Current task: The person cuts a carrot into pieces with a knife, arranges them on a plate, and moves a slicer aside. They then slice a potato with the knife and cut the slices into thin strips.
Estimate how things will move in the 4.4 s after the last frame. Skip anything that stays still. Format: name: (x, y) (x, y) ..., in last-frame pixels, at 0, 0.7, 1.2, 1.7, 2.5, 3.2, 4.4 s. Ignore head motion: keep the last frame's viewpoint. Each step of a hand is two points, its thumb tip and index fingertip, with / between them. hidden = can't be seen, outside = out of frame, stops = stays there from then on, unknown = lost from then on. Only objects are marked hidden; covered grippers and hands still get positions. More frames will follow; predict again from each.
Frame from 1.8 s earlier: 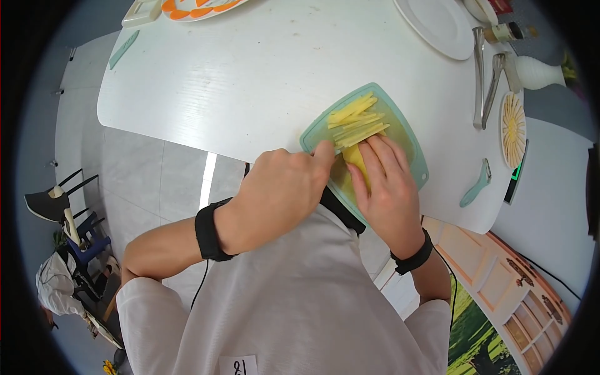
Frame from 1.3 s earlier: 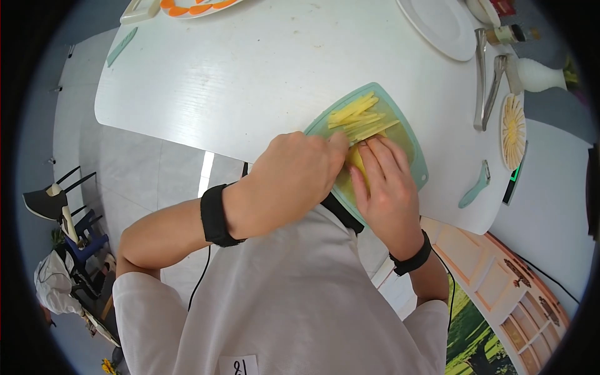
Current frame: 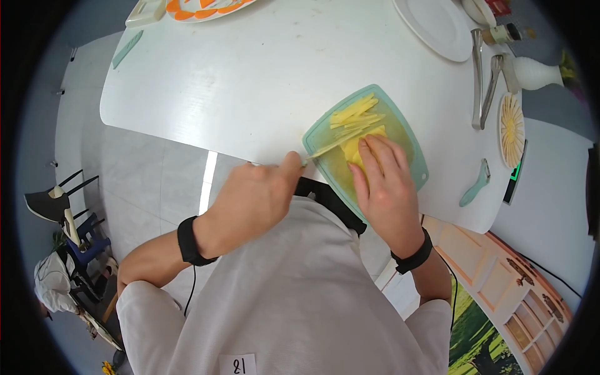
green-handled knife: (317, 155) (345, 149) (353, 145) (352, 138) (329, 153) (335, 154) (345, 146)
left hand: (287, 176)/(285, 173) (308, 169)/(309, 163) (313, 166)/(316, 157) (316, 161)/(315, 152) (307, 170)/(294, 172) (302, 174)/(300, 170) (317, 168)/(304, 165)

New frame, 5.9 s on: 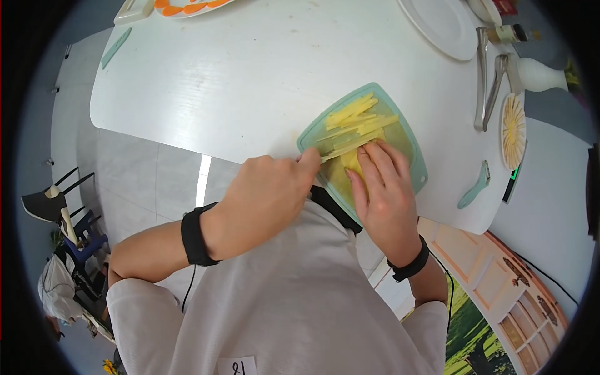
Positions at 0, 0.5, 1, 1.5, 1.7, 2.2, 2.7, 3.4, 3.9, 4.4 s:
green-handled knife: (330, 157) (315, 159) (334, 161) (331, 162) (334, 164) (352, 151) (336, 158) (312, 162) (329, 153) (322, 149)
pile of thin potato strips: (354, 113) (354, 113) (354, 113) (354, 113) (354, 113) (354, 113) (354, 113) (354, 113) (353, 123) (349, 125)
left hand: (298, 179)/(296, 171) (289, 175)/(283, 173) (308, 179)/(296, 180) (298, 178)/(293, 176) (303, 178)/(295, 177) (311, 174)/(310, 168) (307, 178)/(304, 172) (293, 175)/(284, 174) (299, 169)/(292, 168) (292, 166)/(282, 165)
right hand: (354, 174)/(362, 149) (354, 174)/(363, 150) (355, 173)/(365, 148) (355, 174)/(363, 149) (355, 174)/(363, 149) (356, 174)/(363, 148) (355, 175)/(364, 150) (356, 174)/(365, 152) (367, 161)/(359, 135) (379, 133)/(366, 120)

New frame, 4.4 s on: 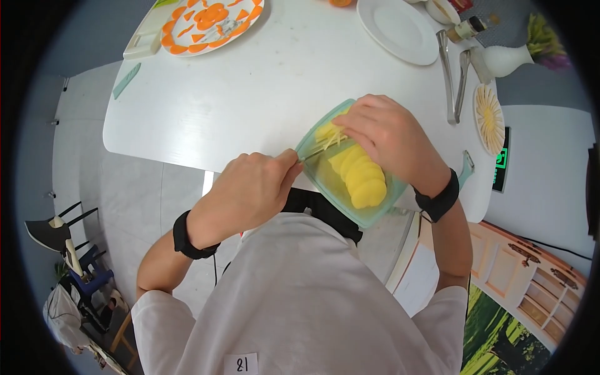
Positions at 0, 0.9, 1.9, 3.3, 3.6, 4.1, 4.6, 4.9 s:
green-handled knife: (312, 155) (315, 163) (323, 157) (302, 168) (318, 155) (321, 155) (318, 163) (306, 181)
left hand: (290, 171)/(281, 172) (293, 181)/(284, 179) (297, 177)/(308, 151) (282, 188)/(276, 183) (292, 178)/(281, 178) (295, 176)/(293, 168) (291, 184)/(284, 176) (280, 199)/(274, 190)
right hand: (355, 135)/(343, 126) (366, 126)/(354, 122) (356, 140)/(342, 124) (359, 123)/(346, 110) (397, 113)/(391, 105) (376, 149)/(371, 135) (368, 149)/(367, 143) (361, 131)/(356, 127)

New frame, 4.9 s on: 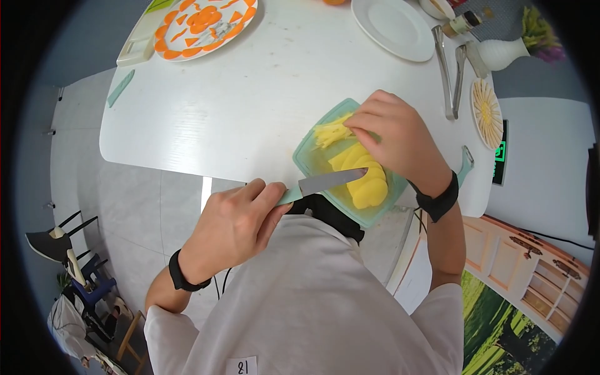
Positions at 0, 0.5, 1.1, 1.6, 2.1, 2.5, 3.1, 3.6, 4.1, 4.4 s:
green-handled knife: (309, 186) (290, 176) (274, 155) (334, 170) (332, 159) (331, 159) (329, 162) (340, 163) stops
left hand: (284, 204)/(277, 196) (270, 194)/(273, 181) (259, 179)/(258, 170) (308, 186)/(305, 186) (308, 180)/(308, 178) (312, 179)/(308, 174) (308, 181)/(304, 179) (320, 181)/(311, 184) (320, 180)/(310, 183) (318, 183)/(306, 186)
right hand: (362, 132)/(357, 129) (359, 130)/(347, 124) (362, 133)/(348, 122) (355, 173)/(357, 161) (346, 178)/(363, 154) (352, 186)/(376, 154) (354, 208)/(380, 180) (354, 174)/(356, 161) (351, 171)/(351, 159) (349, 173)/(349, 160)

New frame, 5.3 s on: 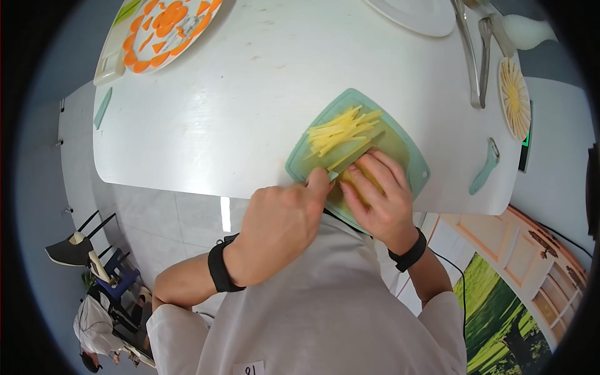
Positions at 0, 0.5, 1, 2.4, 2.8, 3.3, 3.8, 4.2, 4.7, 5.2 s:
green-handled knife: (341, 168) (334, 170) (317, 169) (332, 176) (328, 176) (320, 172) (326, 176) (327, 178) (344, 163) (319, 178)
left hand: (318, 192)/(305, 197) (312, 191)/(300, 196) (301, 191)/(289, 196) (310, 199)/(295, 204) (308, 196)/(296, 201) (302, 191)/(290, 199) (307, 197)/(294, 203) (308, 199)/(293, 204) (322, 184)/(308, 188) (302, 200)/(290, 204)

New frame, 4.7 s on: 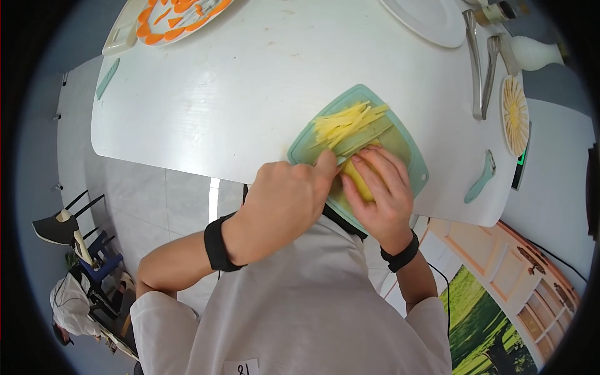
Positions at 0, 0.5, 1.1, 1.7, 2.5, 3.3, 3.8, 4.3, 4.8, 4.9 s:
green-handled knife: (348, 156) (321, 168) (333, 172) (340, 164) (324, 167) (328, 147) (339, 164) (338, 166) (336, 164) (339, 160)
left hand: (323, 175)/(309, 177) (302, 189)/(290, 192) (309, 193)/(295, 197) (315, 183)/(302, 187) (303, 187)/(290, 188) (300, 173)/(297, 166) (313, 184)/(303, 186) (312, 184)/(305, 183) (307, 183)/(301, 183) (307, 181)/(305, 179)

